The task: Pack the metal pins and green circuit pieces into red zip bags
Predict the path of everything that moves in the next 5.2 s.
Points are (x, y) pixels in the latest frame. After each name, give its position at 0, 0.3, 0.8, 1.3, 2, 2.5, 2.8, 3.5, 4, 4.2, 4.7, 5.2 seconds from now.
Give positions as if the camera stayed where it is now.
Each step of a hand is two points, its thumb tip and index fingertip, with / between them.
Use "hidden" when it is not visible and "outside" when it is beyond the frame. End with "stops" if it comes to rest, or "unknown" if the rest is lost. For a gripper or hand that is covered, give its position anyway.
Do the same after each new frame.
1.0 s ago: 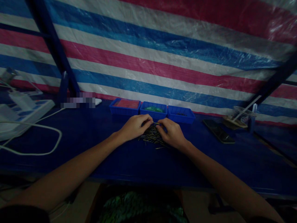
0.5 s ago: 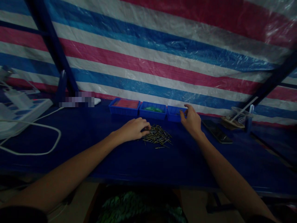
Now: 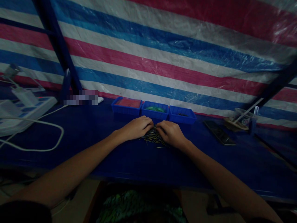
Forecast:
thin metal pin: hidden hidden hidden hidden (156, 125) (167, 114) hidden hidden hidden hidden hidden hidden
left hand: (153, 126)/(151, 129) (155, 126)/(155, 126) (153, 123)/(152, 128) (148, 134)/(148, 134) (154, 126)/(154, 127) (149, 125)/(151, 124) (145, 132)/(145, 132) (144, 131)/(144, 132) (152, 128)/(151, 130) (155, 127)/(154, 130) (154, 125)/(150, 132) (155, 123)/(154, 128)
right hand: (157, 129)/(156, 128) (159, 126)/(159, 126) (159, 126)/(158, 126) (181, 114)/(183, 111) (159, 126)/(159, 128) (172, 116)/(171, 117) (179, 115)/(184, 109) (154, 135)/(155, 128) (155, 132)/(156, 129) (157, 130)/(156, 129) (155, 130)/(156, 130) (159, 127)/(158, 126)

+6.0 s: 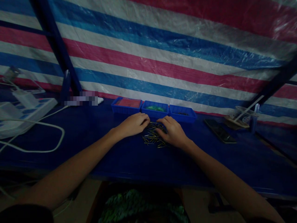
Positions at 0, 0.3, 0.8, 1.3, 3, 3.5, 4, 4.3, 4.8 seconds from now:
thin metal pin: hidden (156, 124) (175, 106) hidden hidden hidden hidden hidden hidden
thin metal pin: hidden hidden hidden hidden (135, 132) (142, 130) (157, 123) (156, 123) hidden
left hand: (148, 123)/(148, 126) (154, 123)/(153, 127) (152, 126)/(149, 126) (147, 123)/(147, 125) unknown
right hand: (157, 128)/(157, 123) (160, 125)/(159, 125) (176, 112)/(176, 112) (159, 126)/(159, 120) (160, 124)/(161, 120) (156, 128)/(155, 125) (160, 123)/(160, 124) (158, 125)/(158, 125) (181, 113)/(182, 109)

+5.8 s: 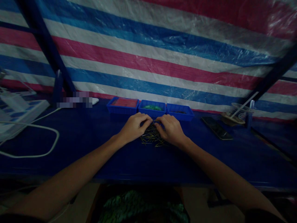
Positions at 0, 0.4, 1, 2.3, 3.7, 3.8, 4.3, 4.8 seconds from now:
thin metal pin: hidden hidden hidden hidden (153, 123) (153, 123) (176, 106) hidden
left hand: (152, 121)/(152, 125) (143, 126)/(144, 126) (151, 122)/(150, 126) (143, 126)/(143, 129) (150, 123)/(152, 126) (151, 123)/(152, 124) (149, 124)/(149, 123) (151, 116)/(150, 123)
right hand: (156, 124)/(156, 122) (179, 109)/(181, 107) (157, 124)/(157, 125) (154, 129)/(153, 123) (154, 126)/(155, 125) (155, 124)/(156, 125) (174, 109)/(175, 111) (156, 122)/(156, 121)

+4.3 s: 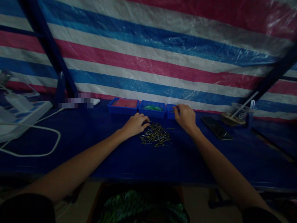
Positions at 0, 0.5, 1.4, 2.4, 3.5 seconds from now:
left hand: (149, 124)/(149, 123) (151, 117)/(150, 123) (151, 119)/(152, 123) (144, 126)/(145, 126) (139, 122)/(139, 124)
right hand: (174, 109)/(175, 111) (156, 122)/(156, 122) (156, 125)/(155, 123) (167, 118)/(168, 113) (174, 113)/(176, 111)

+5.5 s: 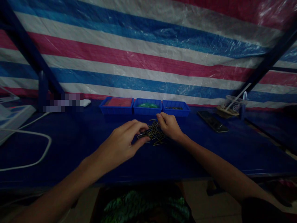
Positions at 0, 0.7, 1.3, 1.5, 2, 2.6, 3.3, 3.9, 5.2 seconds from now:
left hand: (145, 138)/(146, 131) (148, 116)/(147, 123) (143, 121)/(145, 122) (148, 121)/(148, 124) (149, 122)/(145, 129) (142, 129)/(144, 129) (147, 122)/(148, 124) (147, 121)/(147, 127) (147, 124)/(146, 123)
right hand: (157, 115)/(160, 124) (153, 122)/(153, 123) (155, 121)/(155, 116) (152, 125)/(151, 123) (150, 126)/(152, 127) (173, 107)/(177, 104) (153, 122)/(153, 122) (150, 125)/(150, 125) (154, 122)/(154, 124)

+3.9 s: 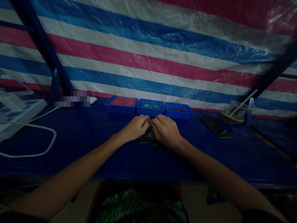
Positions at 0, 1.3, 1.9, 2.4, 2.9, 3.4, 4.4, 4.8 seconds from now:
thin metal pin: hidden (152, 123) (176, 110) hidden hidden hidden hidden hidden
left hand: (149, 121)/(149, 126) (149, 124)/(148, 123) (141, 133)/(143, 132) (146, 123)/(147, 125) (150, 120)/(150, 122) (144, 129)/(146, 131) (149, 123)/(147, 124) (146, 128)/(146, 130)
right hand: (152, 124)/(152, 125) (156, 122)/(156, 125) (180, 107)/(183, 102) (152, 129)/(151, 125) (154, 123)/(155, 125) (174, 111)/(177, 107) (165, 114)/(164, 116) (161, 118)/(161, 116)

